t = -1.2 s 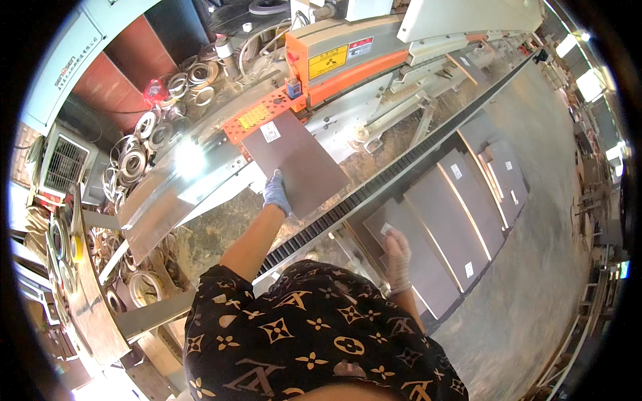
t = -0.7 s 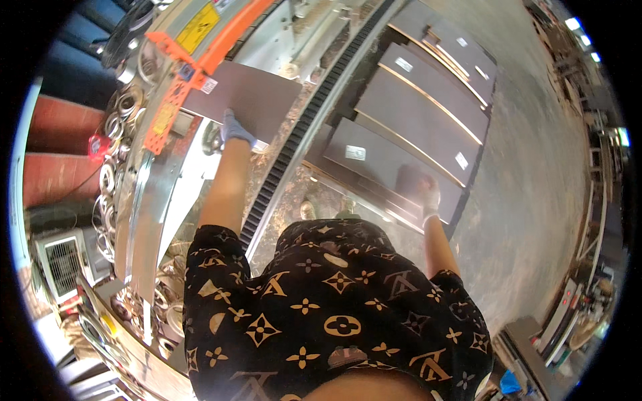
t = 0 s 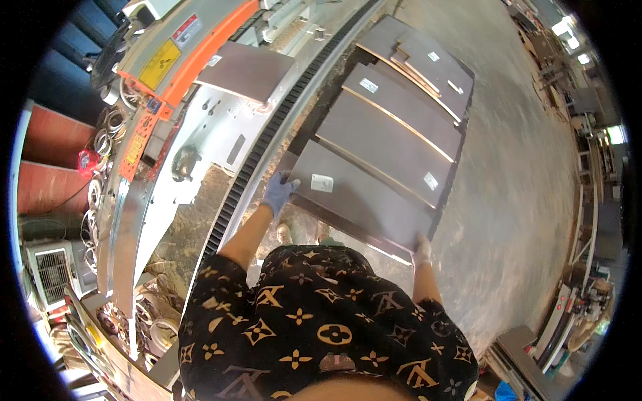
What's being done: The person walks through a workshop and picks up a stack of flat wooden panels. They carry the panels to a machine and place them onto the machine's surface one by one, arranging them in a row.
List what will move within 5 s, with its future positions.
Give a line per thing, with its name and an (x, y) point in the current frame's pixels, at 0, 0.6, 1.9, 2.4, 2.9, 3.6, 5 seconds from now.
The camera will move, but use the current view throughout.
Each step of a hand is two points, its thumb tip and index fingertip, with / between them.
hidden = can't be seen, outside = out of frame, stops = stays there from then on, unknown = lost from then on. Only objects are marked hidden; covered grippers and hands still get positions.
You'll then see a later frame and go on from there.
long brown panel: (359, 197) (218, 187) (314, 21) stops
long narrow brown panel: (405, 110) (405, 110) (408, 108) (399, 110) (354, 184) (238, 186) (260, 103)
left hand: (297, 181)/(291, 174) (181, 176)/(184, 173) (209, 176)/(204, 169) (258, 233)/(250, 224) (301, 184)/(302, 188) (186, 184)/(188, 180) (311, 210)/(307, 189)
right hand: (419, 231)/(418, 230) (305, 207)/(295, 207) (391, 132)/(404, 130) (408, 110)/(422, 104) (377, 179)/(386, 166) (339, 205)/(328, 201) (382, 225)/(397, 226)

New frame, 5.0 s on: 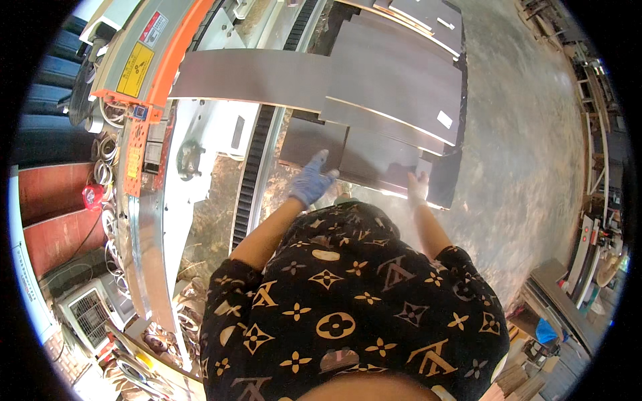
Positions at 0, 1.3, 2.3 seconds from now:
small square brown panel: (313, 144) (180, 164) (189, 96)
brown panel with white label: (383, 162) (331, 173) (355, 158)
left hand: (333, 171)/(323, 151) (180, 173)/(183, 166) (226, 131)/(217, 126)
right hand: (405, 171)/(420, 169) (284, 184)/(280, 181) (411, 179)/(428, 174)

